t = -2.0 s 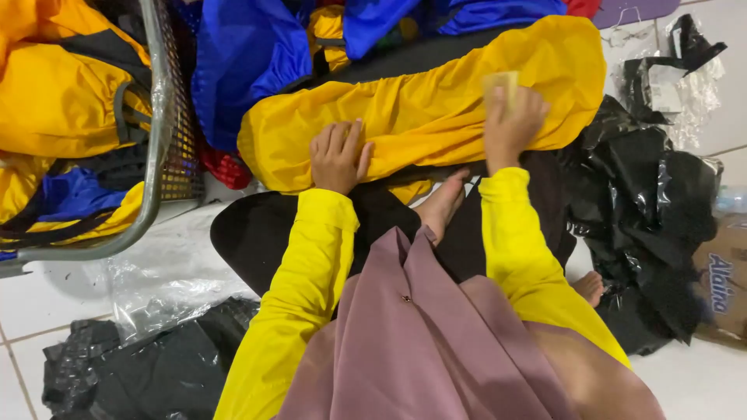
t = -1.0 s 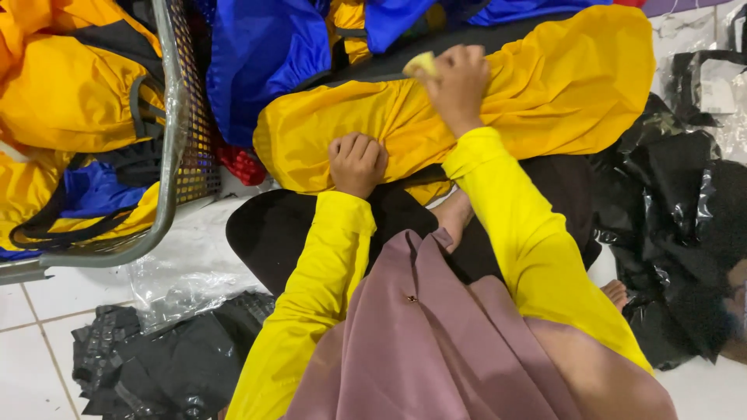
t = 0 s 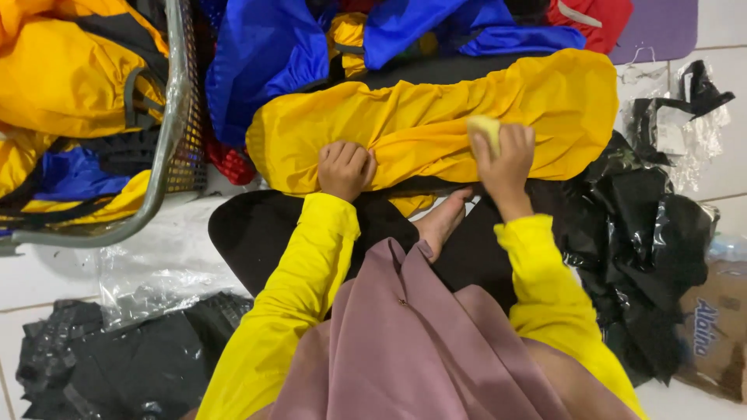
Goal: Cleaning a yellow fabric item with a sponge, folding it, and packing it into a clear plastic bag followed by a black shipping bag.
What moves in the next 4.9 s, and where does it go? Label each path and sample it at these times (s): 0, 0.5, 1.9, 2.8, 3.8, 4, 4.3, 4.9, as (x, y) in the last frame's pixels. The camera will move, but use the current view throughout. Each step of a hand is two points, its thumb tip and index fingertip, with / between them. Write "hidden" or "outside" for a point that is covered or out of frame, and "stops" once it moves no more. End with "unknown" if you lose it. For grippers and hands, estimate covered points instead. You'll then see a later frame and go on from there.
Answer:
yellow fabric seat cover: (434, 128) (443, 136) (479, 118) (518, 132) (574, 130) (569, 139) (640, 157) (493, 121)
pale yellow sponge: (484, 131) (463, 156) (458, 156) (493, 154) (567, 145) (578, 143) (592, 141) (634, 136)
left hand: (370, 148)/(364, 157) (234, 160)/(228, 156) (225, 123)/(223, 120) (340, 129)/(331, 121) (560, 137)/(577, 135) (544, 167)/(586, 157) (543, 156)/(560, 155) (432, 149)/(438, 131)
right hand: (475, 136)/(495, 141) (457, 157)/(474, 157) (455, 163)/(468, 157) (488, 154)/(490, 165) (556, 140)/(604, 122) (635, 137)/(627, 135) outside (626, 133)/(651, 112)

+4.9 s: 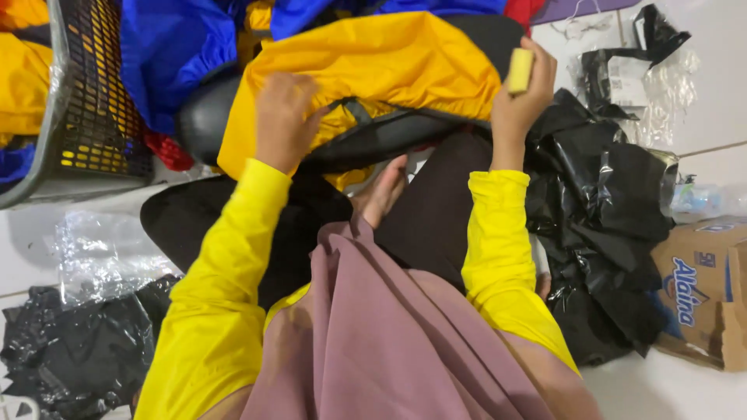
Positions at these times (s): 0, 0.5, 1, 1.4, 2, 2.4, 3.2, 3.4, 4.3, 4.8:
yellow fabric seat cover: (368, 70) (356, 87) (364, 26) (354, 72) (346, 77) (354, 77) (362, 80) (367, 76) (364, 81) (374, 79)
pale yellow sponge: (519, 70) (502, 125) outside (531, 83) (471, 97) (486, 121) (513, 105) (385, 97) (474, 32) (428, 26)
left hand: (319, 106)/(313, 85) (256, 142)/(257, 144) unknown
right hand: (517, 70)/(524, 40) (510, 110)/(510, 106) outside (496, 99)/(522, 77) (475, 100)/(475, 85) (483, 115)/(485, 97) (492, 106)/(510, 92) (390, 104)/(396, 90) (462, 31)/(467, 29) (424, 34)/(431, 28)

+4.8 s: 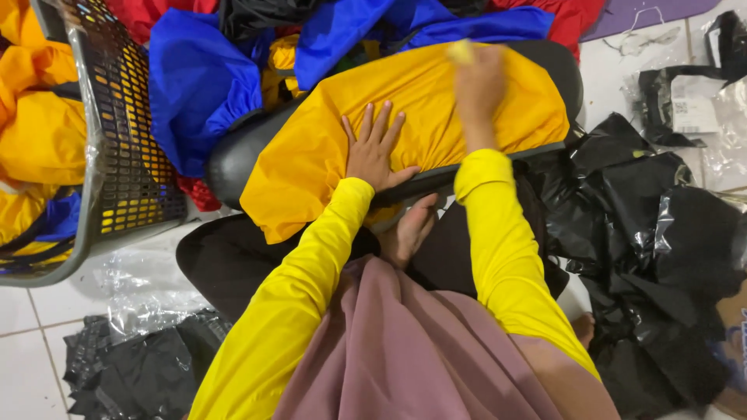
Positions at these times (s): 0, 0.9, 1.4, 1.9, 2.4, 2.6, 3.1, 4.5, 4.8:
yellow fabric seat cover: (403, 117) (411, 112) (395, 121) (389, 125) (378, 129) (383, 127) (387, 127) (321, 158) (329, 92)
pale yellow sponge: (462, 54) (420, 121) (528, 114) (354, 144) (296, 166) (353, 102) (329, 89) (341, 210) (395, 203)
left hand: (420, 169)/(404, 114) (419, 168)/(404, 113) (412, 175)/(405, 136) (315, 197)/(282, 158) (320, 200)/(272, 156) (327, 203)/(268, 156) (329, 204)/(269, 156) (354, 183)/(374, 172) (374, 73)/(374, 64)
right hand: (458, 62)/(466, 56) (421, 127)/(430, 104) (516, 116)/(535, 116) (351, 153)/(364, 148) (299, 172)/(310, 162) (346, 108)/(361, 112) (331, 100)/(339, 96) (357, 191)/(375, 181) (389, 208)/(401, 190)

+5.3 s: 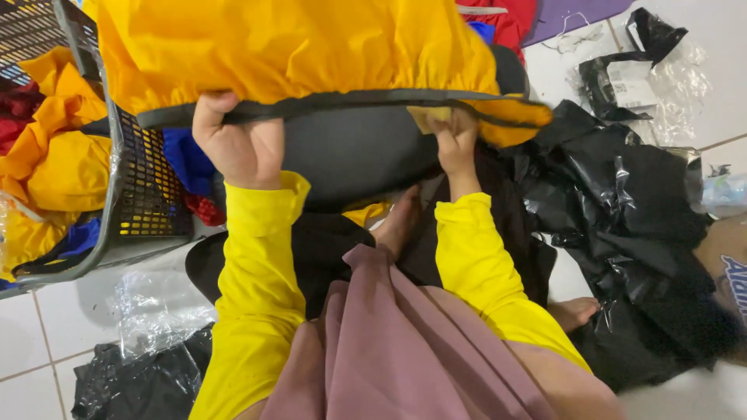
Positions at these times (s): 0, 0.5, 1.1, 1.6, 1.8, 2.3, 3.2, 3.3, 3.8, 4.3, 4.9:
yellow fabric seat cover: (309, 52) (366, 104) (348, 115) (348, 117) (353, 117) (366, 115) (364, 120) (366, 120) (365, 122) (362, 123) (359, 122)
pale yellow sponge: (432, 118) (540, 140) (463, 149) (494, 130) (505, 108) (408, 114) (476, 93) (405, 124) (473, 105) (525, 96) (492, 80)
left hand: (232, 95)/(213, 54) (268, 172)/(259, 177) (240, 189)/(202, 195) (392, 160)/(396, 138) (396, 162)/(397, 141) (413, 184)/(408, 145) (410, 180)/(410, 144) (409, 181)/(409, 146) (407, 181)/(406, 144) (408, 179)/(405, 143) (400, 171)/(393, 145)
right hand: (429, 111)/(425, 103) (530, 141)/(541, 151) (459, 155)/(471, 147) (485, 131)/(497, 135) (497, 114)/(507, 115) (410, 118)/(424, 111) (463, 95)/(476, 104) (405, 127)/(421, 125) (465, 109)/(478, 110) (512, 96)/(533, 91) (477, 79)/(495, 76)

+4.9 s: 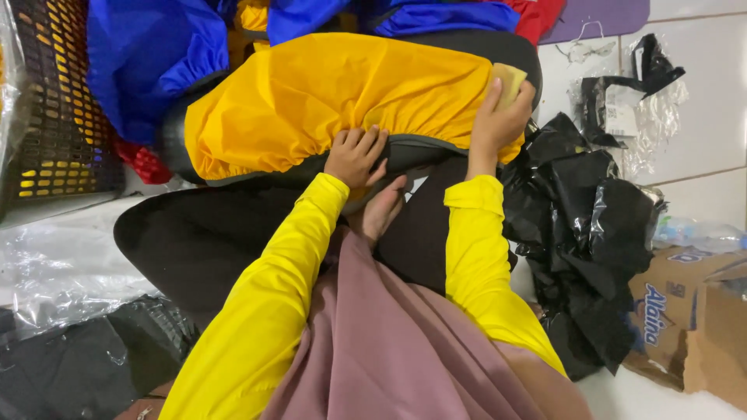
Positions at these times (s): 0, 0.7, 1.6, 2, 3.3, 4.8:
pale yellow sponge: (507, 85) (404, 90) (342, 86) (258, 120) (349, 69) (341, 32)
left hand: (386, 161)/(385, 131) (375, 148)/(378, 124) (274, 140)/(243, 110) (263, 145)/(216, 112) (263, 153)/(223, 116) (346, 154)/(342, 145)
right hand: (492, 80)/(509, 81) (400, 89)/(414, 84) (340, 92)/(353, 89) (262, 126)/(269, 118) (339, 78)/(357, 79) (341, 40)/(356, 44)

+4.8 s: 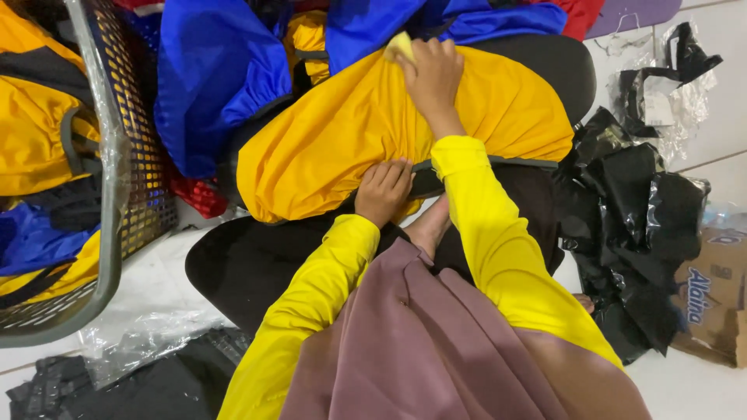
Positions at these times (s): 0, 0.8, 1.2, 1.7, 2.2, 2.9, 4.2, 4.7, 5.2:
yellow fabric seat cover: (403, 117) (416, 120) (415, 118) (418, 120) (418, 120) (417, 120) (365, 125) stops
pale yellow sponge: (400, 49) (506, 76) (468, 121) (444, 141) (514, 110) (487, 121) (409, 165) (447, 133) (439, 131)
left hand: (414, 174)/(411, 165) (417, 175)/(416, 163) (442, 164)/(446, 148) (437, 168)/(437, 157) (440, 170)/(442, 161) (441, 170)/(441, 160) (431, 180)/(423, 169) (444, 182)/(451, 172) (440, 173)/(437, 167)
right hand: (401, 58)/(415, 60) (489, 91)/(505, 93) (465, 128)/(479, 124) (442, 145)/(451, 129) (505, 119)/(519, 117) (486, 128)/(489, 120) (415, 169)/(422, 153) (458, 146)/(447, 125) (443, 140)/(448, 113)

